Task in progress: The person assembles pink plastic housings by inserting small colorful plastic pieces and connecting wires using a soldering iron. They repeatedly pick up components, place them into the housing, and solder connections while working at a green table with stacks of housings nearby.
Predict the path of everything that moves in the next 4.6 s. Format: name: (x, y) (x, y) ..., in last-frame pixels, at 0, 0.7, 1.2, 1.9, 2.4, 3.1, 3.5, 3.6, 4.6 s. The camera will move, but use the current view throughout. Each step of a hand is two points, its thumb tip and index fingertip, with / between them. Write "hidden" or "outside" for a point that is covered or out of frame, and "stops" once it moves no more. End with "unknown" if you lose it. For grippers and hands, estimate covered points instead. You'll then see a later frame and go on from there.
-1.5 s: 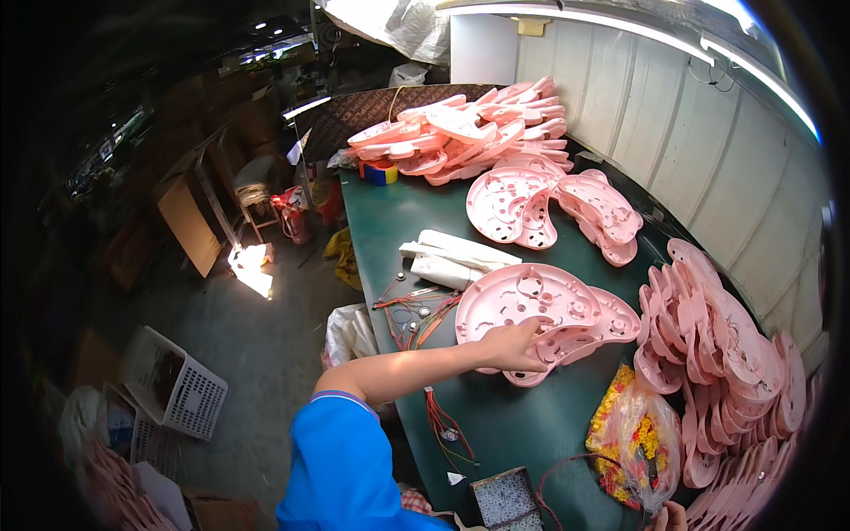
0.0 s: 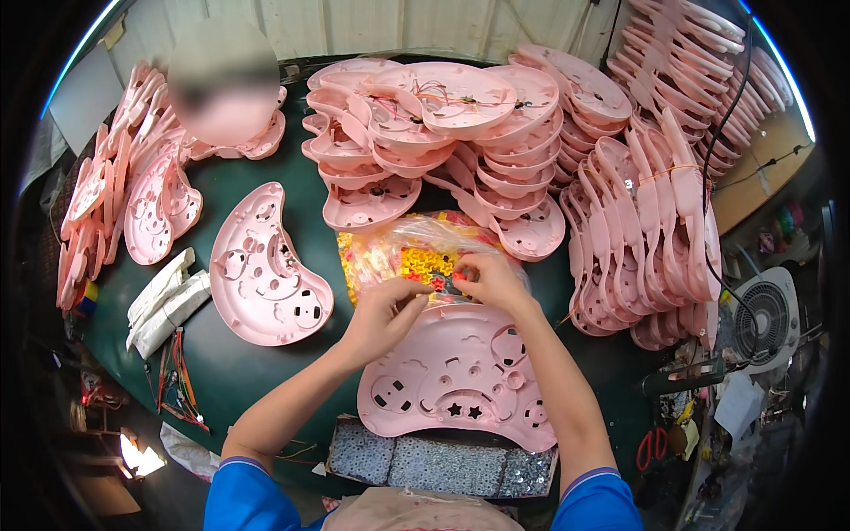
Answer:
red star button: (437, 283) (453, 412) (454, 412) (455, 412) (451, 413) (457, 409) stops
left hand: (425, 305)/(428, 294) (446, 417)/(459, 410) (444, 417)/(447, 411) (450, 411)/(453, 405) (451, 412)/(451, 405) (454, 411)/(456, 398) (412, 473)/(410, 469) (414, 475)/(413, 470) (450, 416)/(444, 409)
right hand: (455, 287)/(456, 273) (477, 411)/(480, 398) (479, 412)/(486, 405) (440, 476)/(446, 470) (440, 485)/(443, 476) (489, 424)/(488, 418) (484, 413)/(486, 408) (484, 412)/(487, 408) (647, 384)/(663, 361)

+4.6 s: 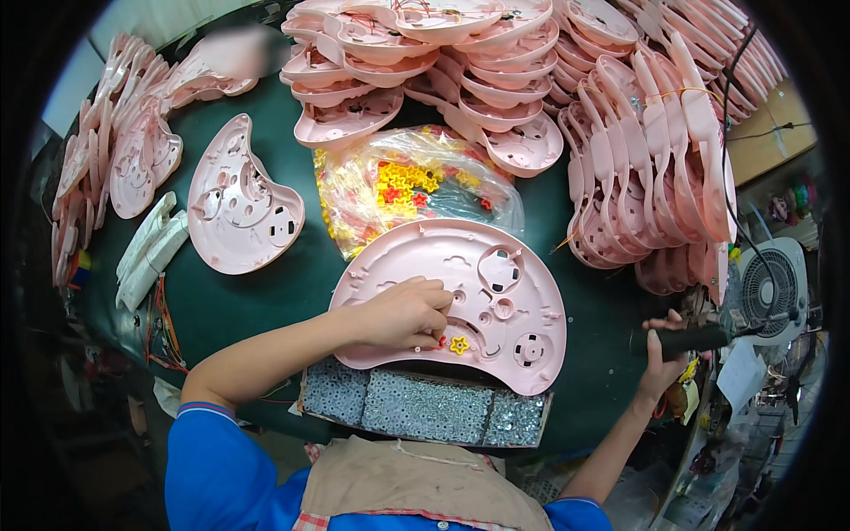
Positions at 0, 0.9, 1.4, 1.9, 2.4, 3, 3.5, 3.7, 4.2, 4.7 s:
dark electric screwdriver: (684, 340) (577, 442) (549, 439) (567, 450) (567, 459) (554, 444) (571, 434) (576, 431) (575, 401) (560, 383)
orange circuit board with wires: (244, 383) (244, 383) (244, 383) (244, 383) (244, 383) (244, 383) (193, 318) (286, 290) (462, 347) (466, 347)
left hand: (433, 350)/(426, 341) (440, 335)/(437, 334) (440, 332)/(440, 330) (453, 409)/(455, 391) (443, 409)/(440, 398) (299, 378)/(290, 370) (150, 307)/(156, 290) (272, 309)/(272, 287) (451, 352)/(456, 338) (451, 351)/(455, 342)
right hand: (653, 332)/(671, 309) (518, 440)/(548, 414) (486, 425)/(513, 403) (520, 452)/(558, 422) (528, 471)/(570, 435) (533, 431)/(568, 398) (544, 422)/(586, 393) (546, 419)/(589, 394) (523, 384)/(566, 365) (512, 366)/(546, 345)

